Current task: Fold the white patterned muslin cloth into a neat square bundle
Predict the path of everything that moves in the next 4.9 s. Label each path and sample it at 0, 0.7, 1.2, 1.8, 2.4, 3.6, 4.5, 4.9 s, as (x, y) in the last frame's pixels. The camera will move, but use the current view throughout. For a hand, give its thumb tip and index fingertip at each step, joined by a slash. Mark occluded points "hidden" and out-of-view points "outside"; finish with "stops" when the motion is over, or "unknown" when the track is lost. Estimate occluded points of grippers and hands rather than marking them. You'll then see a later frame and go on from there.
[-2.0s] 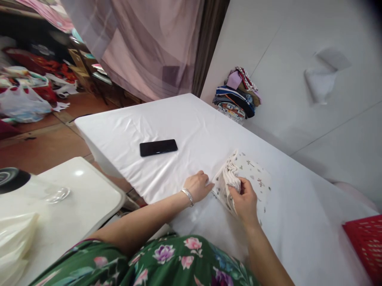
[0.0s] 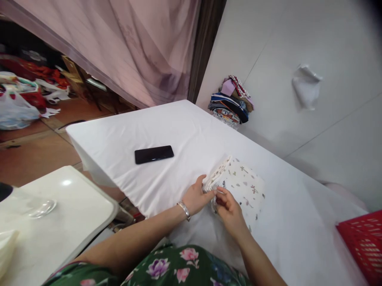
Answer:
white patterned muslin cloth: (238, 189) (232, 198) (229, 192) (231, 193) (254, 150) (234, 169) (235, 174) (235, 173)
left hand: (214, 191)/(206, 176) (205, 194)/(201, 177) (202, 196)/(201, 179) (200, 194)/(201, 178) (215, 149)/(217, 127) (202, 169)/(217, 160) (218, 182)/(218, 181) (224, 183)/(223, 183)
right hand: (218, 207)/(217, 188) (234, 160)/(233, 154) (235, 163)/(228, 160) (236, 157)/(232, 153) (300, 144)/(299, 129) (261, 196)/(258, 186) (253, 201)/(247, 196) (247, 194)/(241, 193)

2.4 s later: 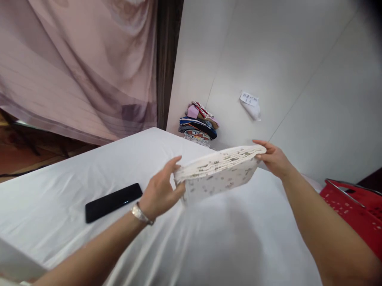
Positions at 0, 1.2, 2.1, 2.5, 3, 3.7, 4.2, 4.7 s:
white patterned muslin cloth: (219, 171) (211, 191) (211, 196) (212, 194) (211, 194) (210, 197) (207, 199) (207, 201)
left hand: (182, 180)/(180, 158) (179, 201)/(191, 187) (196, 212)/(197, 210) (203, 210)/(202, 210) (202, 215)/(203, 212) (197, 215)/(197, 218) (183, 172)/(183, 176) (192, 172)/(187, 174)
right hand: (252, 157)/(249, 144) (242, 211)/(237, 200) (234, 221)/(228, 217) (228, 215)/(223, 214) (227, 222)/(221, 219) (220, 221)/(216, 208) (222, 211)/(219, 203) (223, 203)/(224, 195)

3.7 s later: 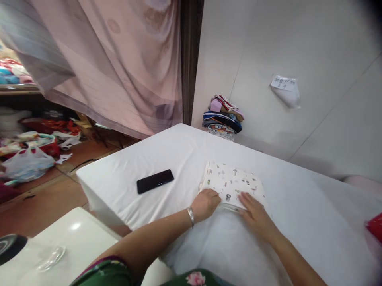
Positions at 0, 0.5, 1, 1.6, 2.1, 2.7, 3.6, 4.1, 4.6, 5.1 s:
left hand: (219, 201)/(219, 204) (207, 163)/(207, 166) (215, 163)/(210, 164) (211, 162)/(207, 165) (213, 164)/(209, 166) (212, 164)/(209, 167) (223, 176)/(223, 166) (221, 179)/(217, 168) (207, 168)/(202, 164) (212, 161)/(207, 165)
right hand: (243, 211)/(239, 199) (246, 202)/(242, 195) (247, 195)/(248, 188) (247, 195)/(247, 188) (219, 198)/(217, 192) (210, 198)/(205, 198) (206, 204)/(202, 202) (245, 193)/(248, 185) (255, 192)/(255, 187) (257, 175)/(259, 175)

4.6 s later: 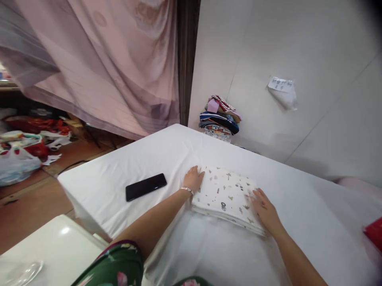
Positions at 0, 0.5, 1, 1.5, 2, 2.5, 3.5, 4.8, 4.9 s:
white patterned muslin cloth: (227, 198) (229, 199) (229, 199) (225, 197) (218, 198) (217, 198) (221, 197) (226, 196) (228, 196)
left hand: (203, 172)/(198, 167) (208, 164)/(203, 168) (202, 166)/(201, 169) (199, 170)/(198, 174) (199, 174)/(201, 177) (203, 165)/(207, 168) (202, 167)/(204, 162) stops
right hand: (252, 198)/(252, 191) (254, 178)/(257, 178) (250, 178)/(252, 179) (230, 173)/(230, 170) (202, 163)/(208, 172) (209, 159)/(212, 168) (211, 164)/(210, 165) (219, 167)/(218, 164) (239, 171)/(239, 170)

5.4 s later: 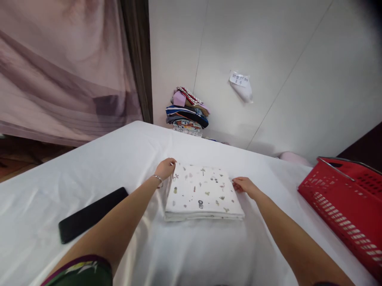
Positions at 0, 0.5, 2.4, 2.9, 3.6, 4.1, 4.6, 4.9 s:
white patterned muslin cloth: (202, 191) (203, 192) (211, 194) stops
left hand: (175, 166)/(177, 165) (175, 166)/(175, 166) (175, 179)/(176, 181) (179, 166)/(177, 173) (181, 170)/(180, 176) (182, 170)/(182, 174) (183, 184)/(177, 176) (180, 193)/(178, 183)
right hand: (233, 180)/(233, 182) (230, 175)/(228, 175) (232, 177)/(231, 178) (233, 180)/(229, 178) (234, 178)/(233, 177) (231, 173)/(233, 174) (229, 180)/(235, 173) (231, 189)/(239, 181)

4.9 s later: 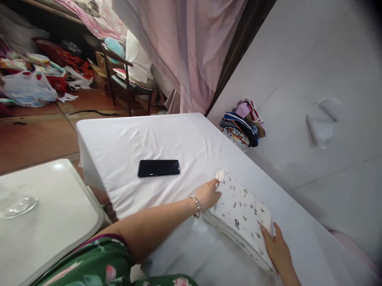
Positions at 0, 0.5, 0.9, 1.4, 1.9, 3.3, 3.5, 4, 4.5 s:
white patterned muslin cloth: (241, 217) (235, 215) (236, 212) (240, 213) (240, 214) (238, 212) (238, 213) (239, 213) (235, 210)
left hand: (218, 193)/(218, 183) (218, 189)/(218, 182) (214, 188)/(217, 183) (212, 179)/(213, 177) (219, 175)/(221, 176) (222, 176)/(220, 177) (220, 178)/(221, 177) (221, 177)/(220, 178) (222, 173)/(222, 175)
right hand: (264, 225)/(274, 223) (237, 188)/(237, 184) (222, 180)/(223, 174) (221, 185)/(224, 177) (223, 182)/(223, 179) (227, 175)/(225, 171) (229, 176)/(225, 171) (228, 175)/(225, 171) (259, 197)/(261, 196)

